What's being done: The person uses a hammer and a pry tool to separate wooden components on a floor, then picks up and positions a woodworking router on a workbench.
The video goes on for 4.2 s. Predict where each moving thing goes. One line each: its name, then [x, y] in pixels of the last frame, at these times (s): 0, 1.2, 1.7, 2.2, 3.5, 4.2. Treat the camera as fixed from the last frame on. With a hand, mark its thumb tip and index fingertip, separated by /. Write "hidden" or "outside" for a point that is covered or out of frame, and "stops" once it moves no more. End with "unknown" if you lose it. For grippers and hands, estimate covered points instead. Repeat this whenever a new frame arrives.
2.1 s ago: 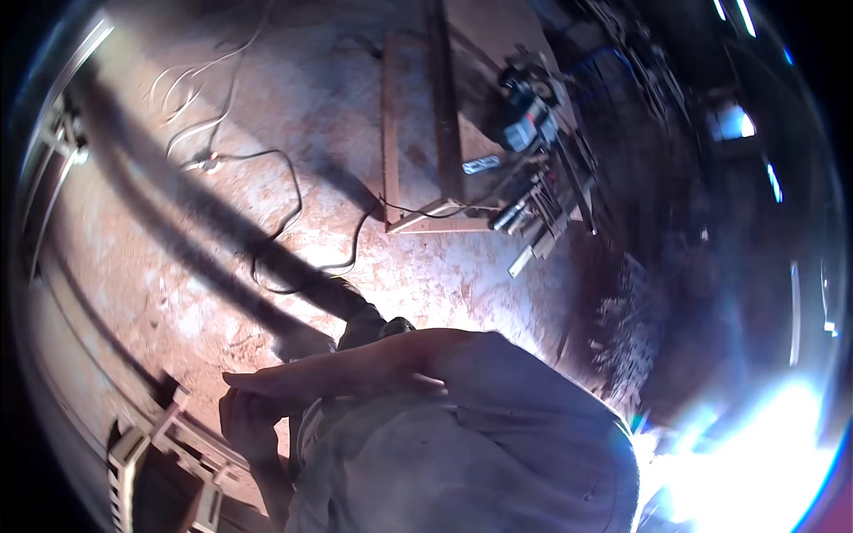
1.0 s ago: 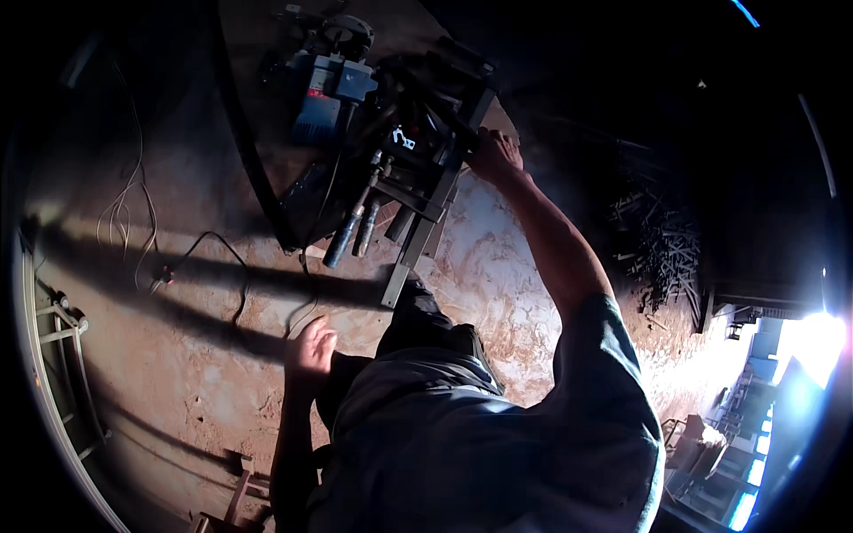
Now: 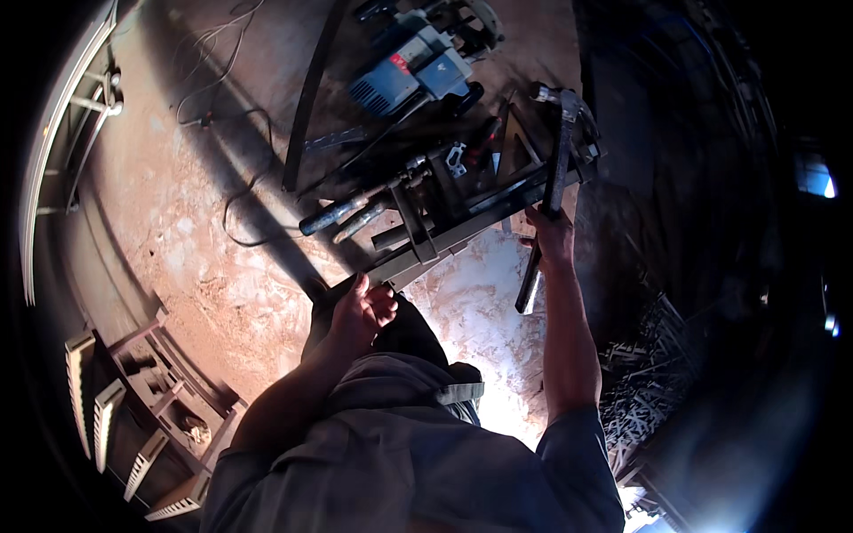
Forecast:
claw hammer: [553, 187] [340, 211] [169, 326] [139, 305] [151, 340] [154, 343]
bar clamp with blue handle: [446, 237] [197, 308] [110, 403] [83, 396] [104, 388] [105, 381]
left hand: [362, 275]/[381, 286] [154, 351]/[155, 314] [109, 406]/[112, 398] [85, 392]/[91, 394] [70, 390]/[77, 396] [77, 379]/[81, 381]
right hand: [529, 206]/[534, 209] [241, 227]/[224, 235] [142, 323]/[147, 341] [125, 312]/[127, 317] [130, 332]/[134, 336] [132, 332]/[134, 343]

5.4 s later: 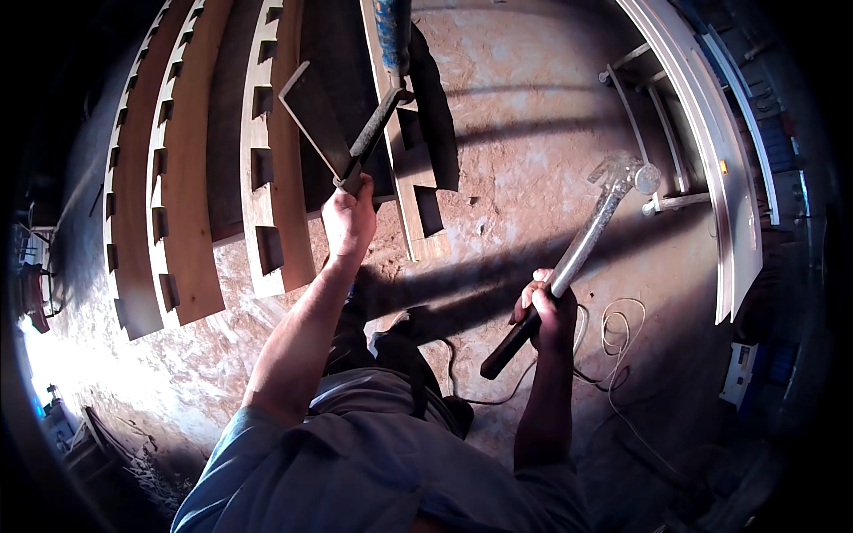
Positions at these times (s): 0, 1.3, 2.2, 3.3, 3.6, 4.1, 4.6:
claw hammer: [573, 260] [467, 134] [443, 140] [444, 427] [350, 491] outside outside
bar clamp with blue handle: [352, 163] [353, 165] [350, 155] [336, 182] stops
left hand: [368, 181]/[368, 182] [379, 187]/[375, 192] [379, 185]/[374, 185] [376, 322]/[379, 303] [349, 374]/[353, 371] [346, 465]/[355, 462] outside
right hand: [535, 287]/[536, 274] [474, 204]/[501, 196] [469, 191]/[494, 183] [414, 446]/[420, 444] [325, 504]/[333, 500] outside outside

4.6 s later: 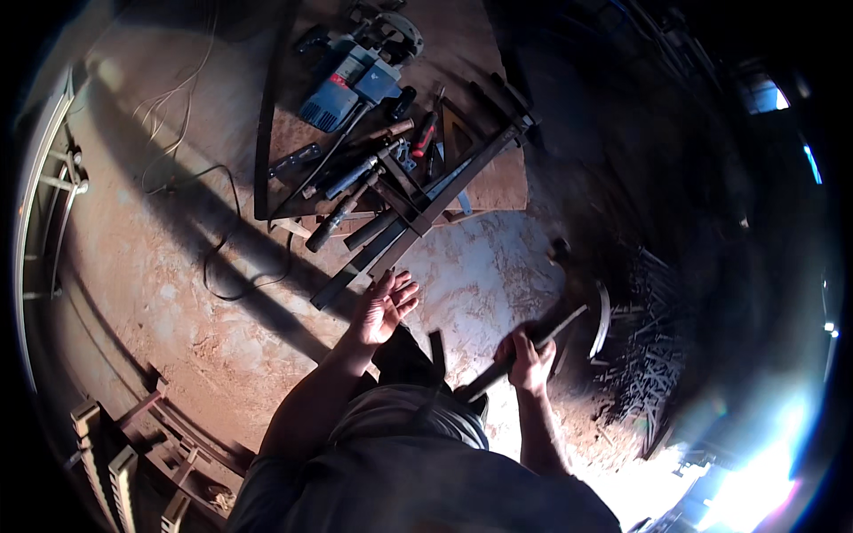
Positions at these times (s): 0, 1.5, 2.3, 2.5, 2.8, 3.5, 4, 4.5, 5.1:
claw hammer: [540, 336] [534, 325] [149, 376] [116, 374] [82, 377] [161, 403] [192, 444] stops
bar clamp with worn blue handle: [407, 224] [323, 256] [181, 503] [170, 499] [152, 496] [131, 506] [152, 492] [149, 493] [143, 491]
left hand: [386, 275]/[401, 271] [295, 259]/[299, 232] [175, 505]/[175, 501] [165, 500]/[166, 498] [145, 496]/[149, 495] [124, 504]/[128, 505] [121, 505]/[125, 506] [120, 507]/[123, 506] [115, 511]/[115, 510]
right hand: [517, 330]/[514, 343] [520, 298]/[519, 307] [165, 396]/[168, 389] [129, 390]/[130, 386] [97, 390]/[95, 390] [157, 418]/[161, 417] [162, 437]/[169, 438] stops

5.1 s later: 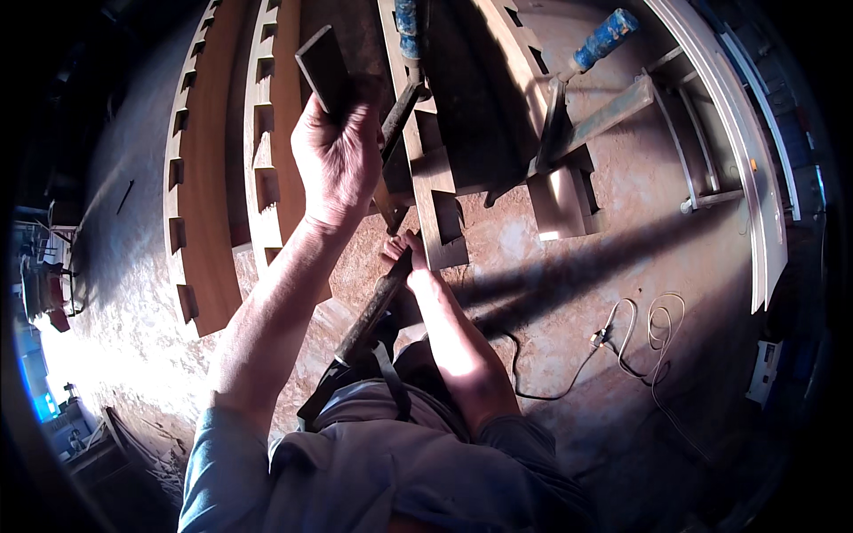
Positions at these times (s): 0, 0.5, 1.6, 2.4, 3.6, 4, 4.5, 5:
claw hammer: [377, 300] [515, 293] [454, 141] [453, 148] [518, 422] [422, 504] outside outside
bar clamp with worn blue handle: [367, 153] [360, 158] [360, 157] [363, 157] [387, 154] stops
left hand: [368, 93]/[371, 85] [359, 111]/[357, 100] [367, 112]/[362, 97] [369, 109]/[366, 101] [379, 225]/[310, 148] [428, 383]/[446, 369] outside outside
right hand: [410, 235]/[402, 243] [476, 300]/[486, 291] [469, 179]/[501, 186] [465, 192]/[494, 200] [483, 427]/[496, 419] [403, 517]/[409, 512] outside outside

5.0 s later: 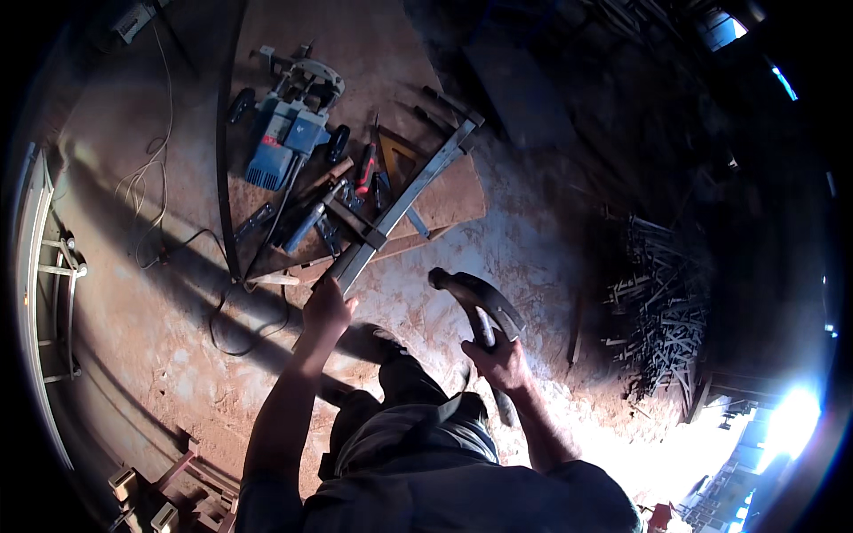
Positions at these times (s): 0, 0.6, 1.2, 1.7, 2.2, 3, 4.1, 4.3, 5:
claw hammer: [485, 333] [464, 268] [286, 453] outside outside hidden hidden hidden hidden
long bar clamp with blue handle: [393, 216] [371, 319] outside outside outside outside hidden hidden outside
left hand: [351, 297]/[333, 290] [323, 393]/[312, 393] outside outside outside outside outside outside outside
right hand: [466, 344]/[473, 337] [448, 288]/[450, 267] [302, 475]/[302, 457] outside outside unknown

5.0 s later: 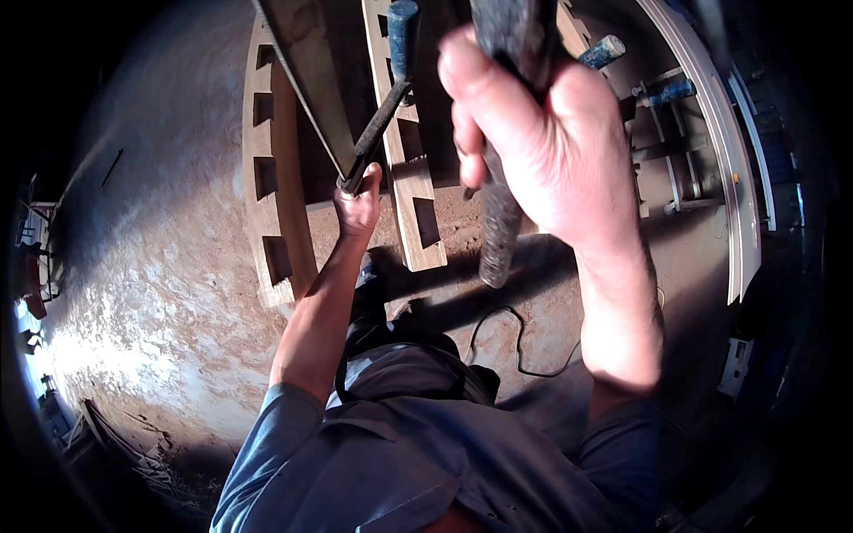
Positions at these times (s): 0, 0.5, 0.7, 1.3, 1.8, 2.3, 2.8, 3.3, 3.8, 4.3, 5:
claw hammer: [509, 120] [481, 169] [476, 164] [444, 145] [476, 116] [501, 325] [445, 478] [427, 528] outside outside outside
left hand: [375, 165]/[376, 170] [382, 170]/[382, 179] [381, 171]/[383, 176] [376, 172]/[378, 174] [379, 170]/[380, 174] [376, 176]/[366, 170] [383, 350]/[385, 345] [460, 441]/[465, 434] [465, 519]/[453, 522] [448, 524]/[445, 520] outside
right hand: [441, 95]/[454, 102] [478, 197]/[483, 171] [466, 182]/[483, 177] [445, 171]/[481, 175] [456, 164]/[495, 167] [485, 350]/[497, 342] [430, 492]/[434, 490] [413, 532]/[407, 529] outside outside outside

